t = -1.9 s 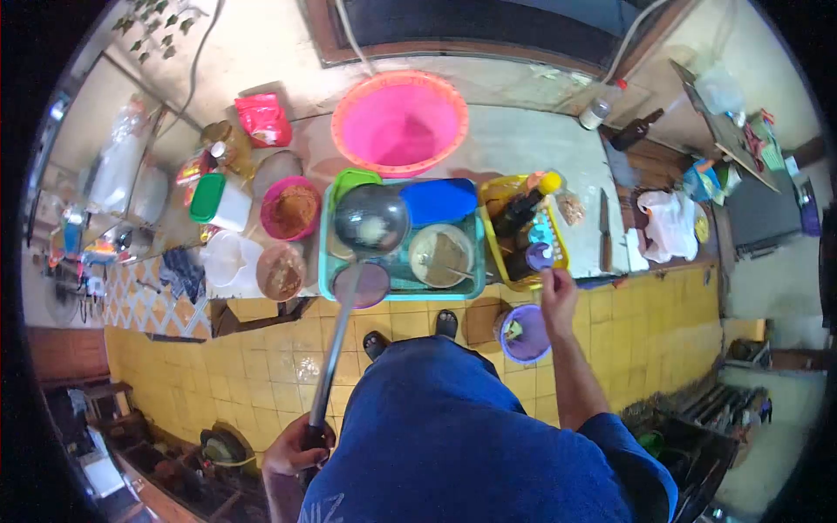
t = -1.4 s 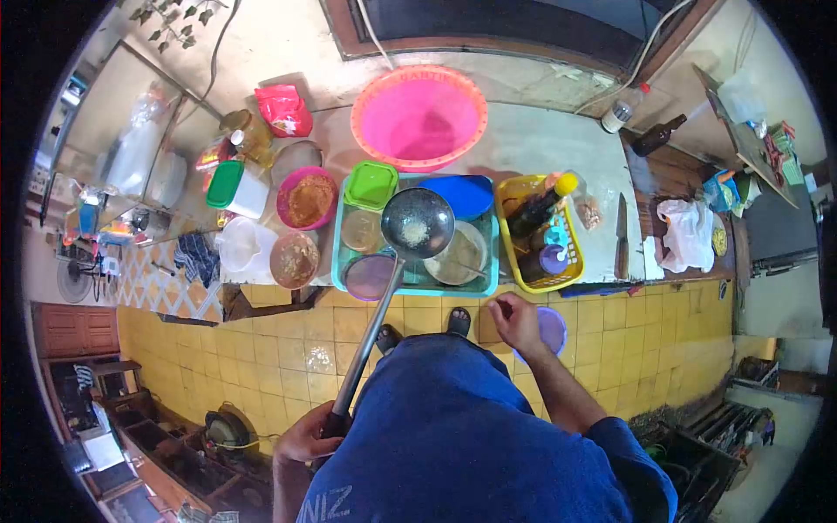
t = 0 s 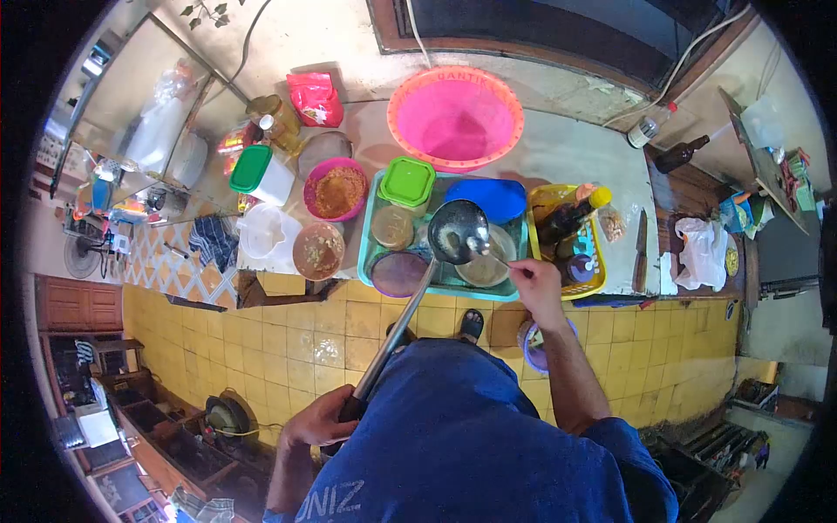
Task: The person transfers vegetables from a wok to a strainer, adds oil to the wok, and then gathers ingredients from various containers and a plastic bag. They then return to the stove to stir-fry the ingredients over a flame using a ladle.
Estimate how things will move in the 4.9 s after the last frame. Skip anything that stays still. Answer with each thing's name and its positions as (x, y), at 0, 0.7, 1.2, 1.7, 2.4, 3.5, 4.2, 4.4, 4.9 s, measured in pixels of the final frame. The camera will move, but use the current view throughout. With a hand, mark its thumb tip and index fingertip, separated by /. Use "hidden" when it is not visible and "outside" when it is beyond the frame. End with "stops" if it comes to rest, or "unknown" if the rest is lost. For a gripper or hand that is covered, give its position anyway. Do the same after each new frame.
long-handled metal ladle: (412, 306) (429, 295) (458, 302) (443, 305) (483, 301) (494, 294) (515, 296) (513, 300) (496, 302)
sauce bottle with orange cap: (581, 195) (581, 195) (581, 195) (581, 195) hidden hidden (609, 192) (599, 201) (586, 196)
left hand: (365, 423)/(364, 404) (388, 428)/(391, 405) (406, 428)/(409, 400) (373, 419)/(385, 389) (432, 419)/(437, 392) (438, 424)/(441, 405) (504, 438)/(496, 415) (500, 433)/(490, 412) (467, 435)/(464, 413)
right hand: (514, 268)/(512, 263) (558, 288)/(571, 282) (586, 270)/(588, 264) (573, 262)/(586, 256) (561, 266)/(580, 243) (561, 275)/(581, 246) (588, 213)/(586, 180) (587, 213)/(593, 187) (600, 242)/(597, 231)

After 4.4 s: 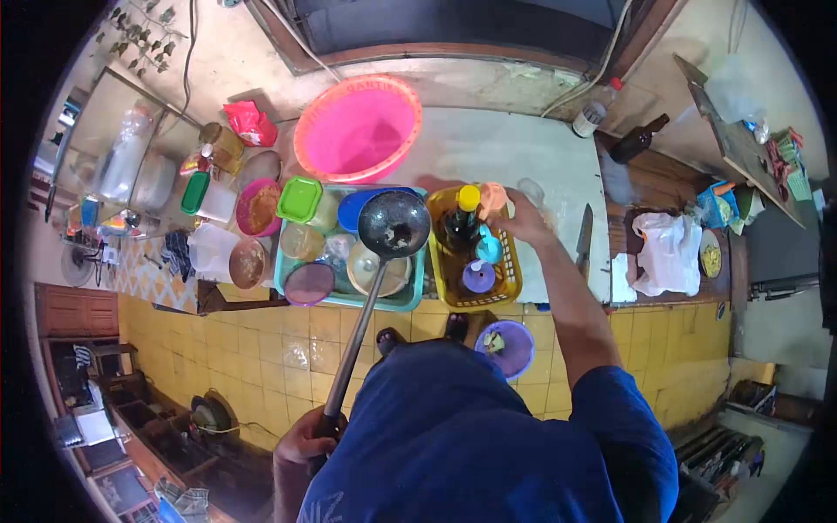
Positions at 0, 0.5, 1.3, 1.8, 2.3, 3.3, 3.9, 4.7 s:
long-handled metal ladle: (366, 314) (346, 315) (338, 318) (336, 317) (330, 323) (328, 332) (317, 316) (196, 262)
sauce bottle with turquoise cap: (485, 247) (490, 245) (498, 249) (509, 234) (474, 210) (378, 216) (520, 239) (475, 249)
left hand: (334, 441)/(341, 420) (307, 436)/(317, 417) (306, 434)/(314, 414) (299, 436)/(311, 417) (297, 432)/(306, 412) (295, 434)/(313, 402) (290, 440)/(302, 417) (182, 359)/(188, 347)
right hand: (494, 215)/(502, 186) (506, 247)/(501, 235) (500, 262)/(508, 229) (502, 243)/(514, 216) (494, 248)/(495, 194) (418, 227)/(410, 184) (505, 255)/(523, 220) (283, 212)/(295, 180)

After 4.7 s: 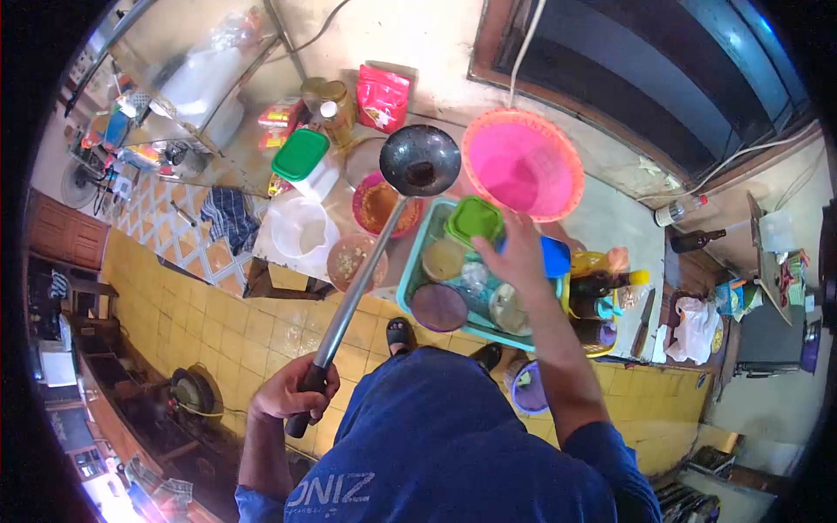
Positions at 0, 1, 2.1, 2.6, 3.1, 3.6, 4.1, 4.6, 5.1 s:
long-handled metal ladle: (368, 265) (347, 249) (381, 224) (376, 239) (362, 261) (294, 375) outside outside outside
lime green square lid: (473, 221) (535, 278) (492, 247) (492, 247) (492, 247) hidden hidden hidden hidden
left hand: (326, 400)/(329, 380) (295, 381)/(303, 360) (353, 350)/(351, 335) (338, 365)/(342, 346) (321, 391)/(328, 371) (357, 472)/(355, 453) outside outside outside
right hand: (484, 238)/(505, 209) (552, 252)/(550, 247) (554, 301)/(554, 304) (551, 307)/(552, 307) (546, 309)/(553, 299) (404, 379)/(396, 370) outside outside outside

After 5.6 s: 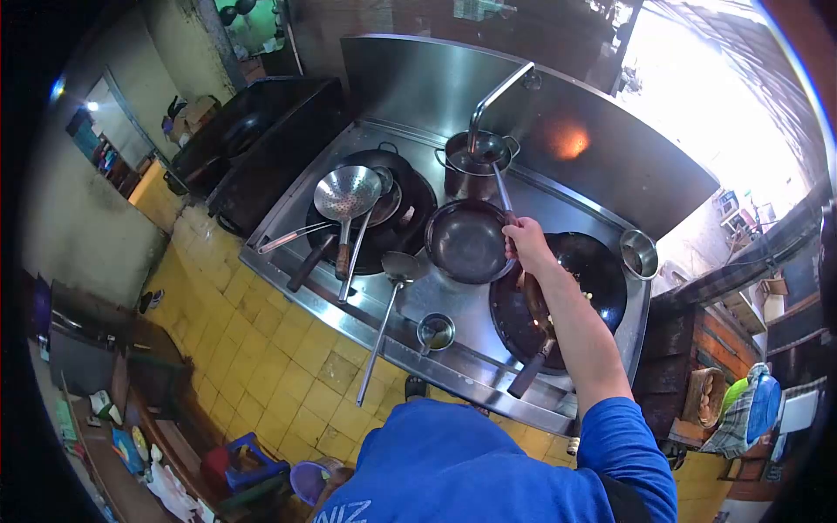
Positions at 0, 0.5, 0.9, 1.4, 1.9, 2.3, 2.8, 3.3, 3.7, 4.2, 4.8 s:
long-handled metal ladle: (504, 194) (493, 193) (490, 193) (489, 191) (552, 271) (599, 350) (611, 362) (601, 352) (608, 354) (609, 338) (594, 363)
chopped mixed vegetables: (573, 295) (573, 295) (573, 295) (573, 295) (573, 295) (573, 295) (573, 295) (564, 305) stops
left hand: (356, 460)/(355, 462) (336, 421)/(338, 423) (335, 431)/(335, 434) (339, 432)/(338, 431) (352, 426)/(355, 427) (386, 428)/(385, 429) (407, 447)/(404, 451) (403, 430)/(401, 433) (388, 435)/(386, 437) (405, 437)/(402, 440) (412, 440)/(408, 443)
right hand: (503, 226)/(509, 227) (493, 226)/(500, 227) (491, 226)/(497, 227) (498, 223)/(501, 223) (571, 362)/(571, 348) (582, 413)/(586, 397) (596, 417)/(600, 401) (602, 424)/(614, 401) (607, 424)/(618, 404) (602, 406)/(615, 386) (600, 416)/(596, 409)

